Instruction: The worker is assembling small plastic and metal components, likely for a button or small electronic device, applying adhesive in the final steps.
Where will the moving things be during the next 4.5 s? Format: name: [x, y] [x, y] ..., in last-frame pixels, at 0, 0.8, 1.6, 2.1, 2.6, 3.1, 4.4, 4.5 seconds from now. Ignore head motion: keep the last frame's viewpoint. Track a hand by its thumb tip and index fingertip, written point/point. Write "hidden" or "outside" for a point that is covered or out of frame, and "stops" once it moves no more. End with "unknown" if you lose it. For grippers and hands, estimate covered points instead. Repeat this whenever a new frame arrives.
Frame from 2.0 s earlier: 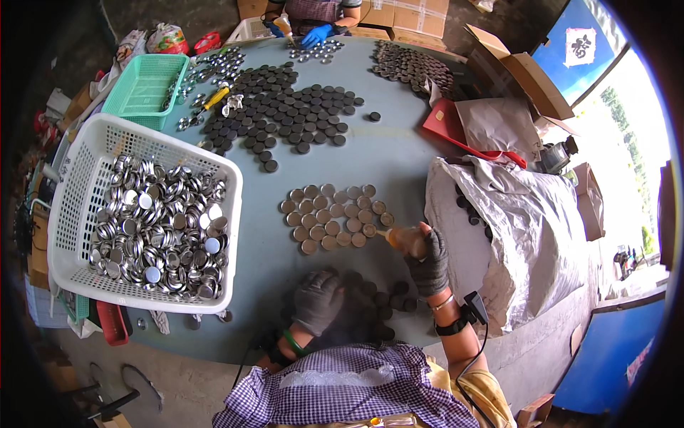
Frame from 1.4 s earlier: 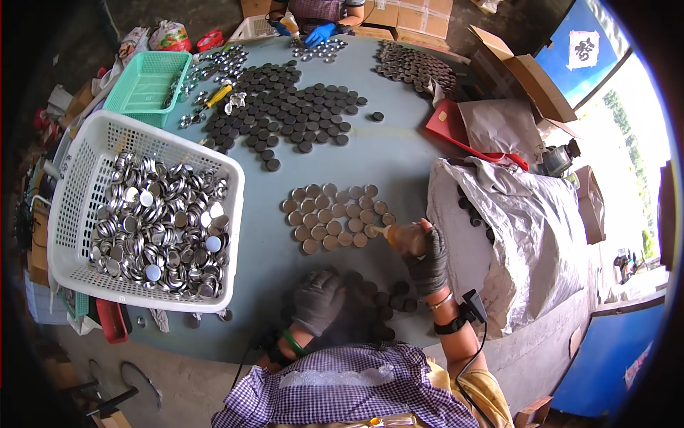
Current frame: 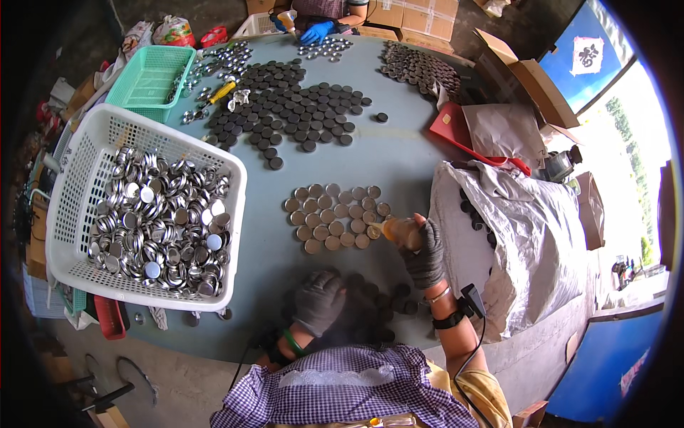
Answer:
amber glue squeeze bottle: [400, 231] [402, 227] [397, 229] [391, 233] [393, 240] [386, 235] [389, 223] [389, 222]
right hand: [400, 242]/[414, 216] [403, 236]/[417, 210] [398, 242]/[418, 214] [392, 243]/[408, 216] [394, 250]/[408, 224] [390, 245]/[400, 217] [392, 234]/[406, 205] [392, 232]/[407, 204]

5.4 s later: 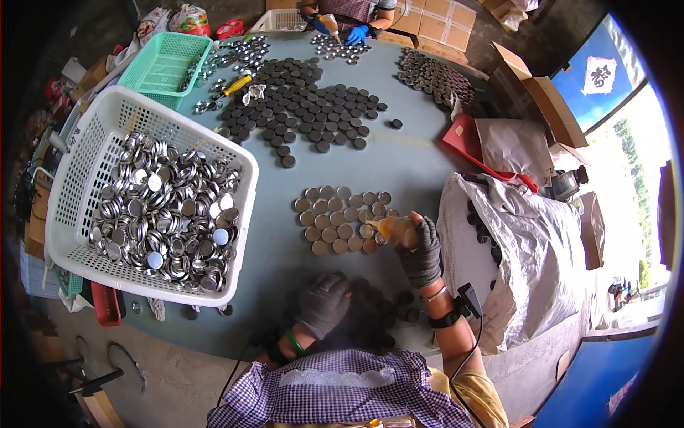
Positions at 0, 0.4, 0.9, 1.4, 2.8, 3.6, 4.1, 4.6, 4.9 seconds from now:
amber glue squeeze bottle: [397, 231] [391, 223] [397, 226] [391, 225] [401, 209] [396, 202] [398, 209] [396, 202] [392, 207]
right hand: [396, 242]/[411, 213] [390, 234]/[405, 204] [399, 236]/[413, 208] [392, 235]/[407, 206] [401, 217]/[416, 190] [397, 209]/[410, 181] [399, 217]/[413, 189] [397, 211]/[412, 182] [394, 214]/[411, 188]

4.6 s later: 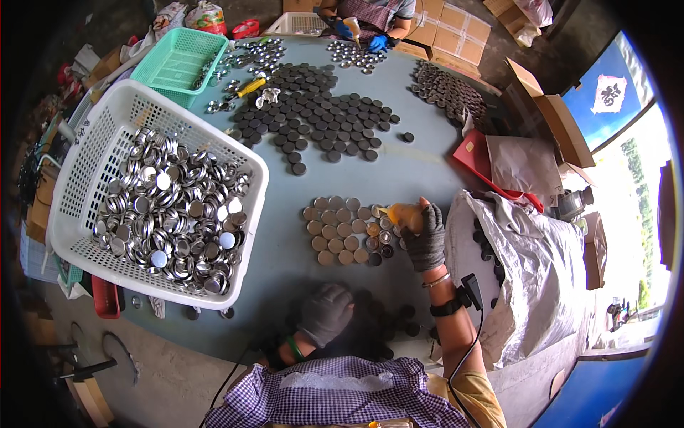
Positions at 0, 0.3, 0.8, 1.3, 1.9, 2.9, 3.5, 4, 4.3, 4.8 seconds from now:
amber glue squeeze bottle: [404, 216] [400, 221] [394, 220] [393, 226] hidden [395, 223] [389, 233] [389, 239] [384, 238] [390, 233]
right hand: [404, 225]/[421, 197] [401, 228]/[419, 203] [393, 229]/[410, 201] [392, 235]/[408, 207] unknown

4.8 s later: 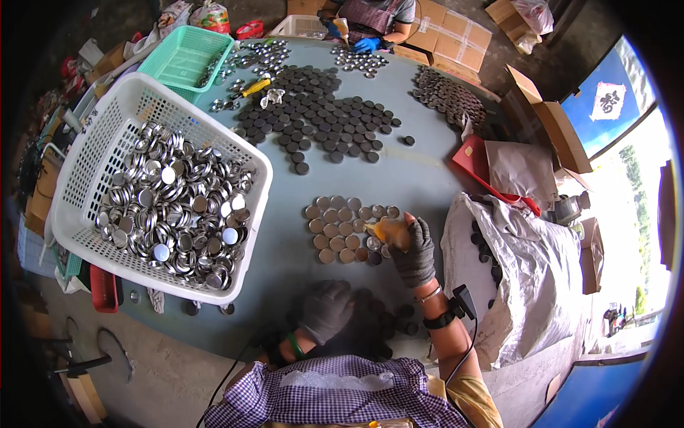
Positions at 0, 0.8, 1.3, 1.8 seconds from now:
amber glue squeeze bottle: [391, 232] [387, 231] [386, 210] [384, 209]
right hand: [391, 242]/[405, 212] [386, 242]/[401, 212] [385, 221]/[403, 192] [383, 220]/[398, 189]

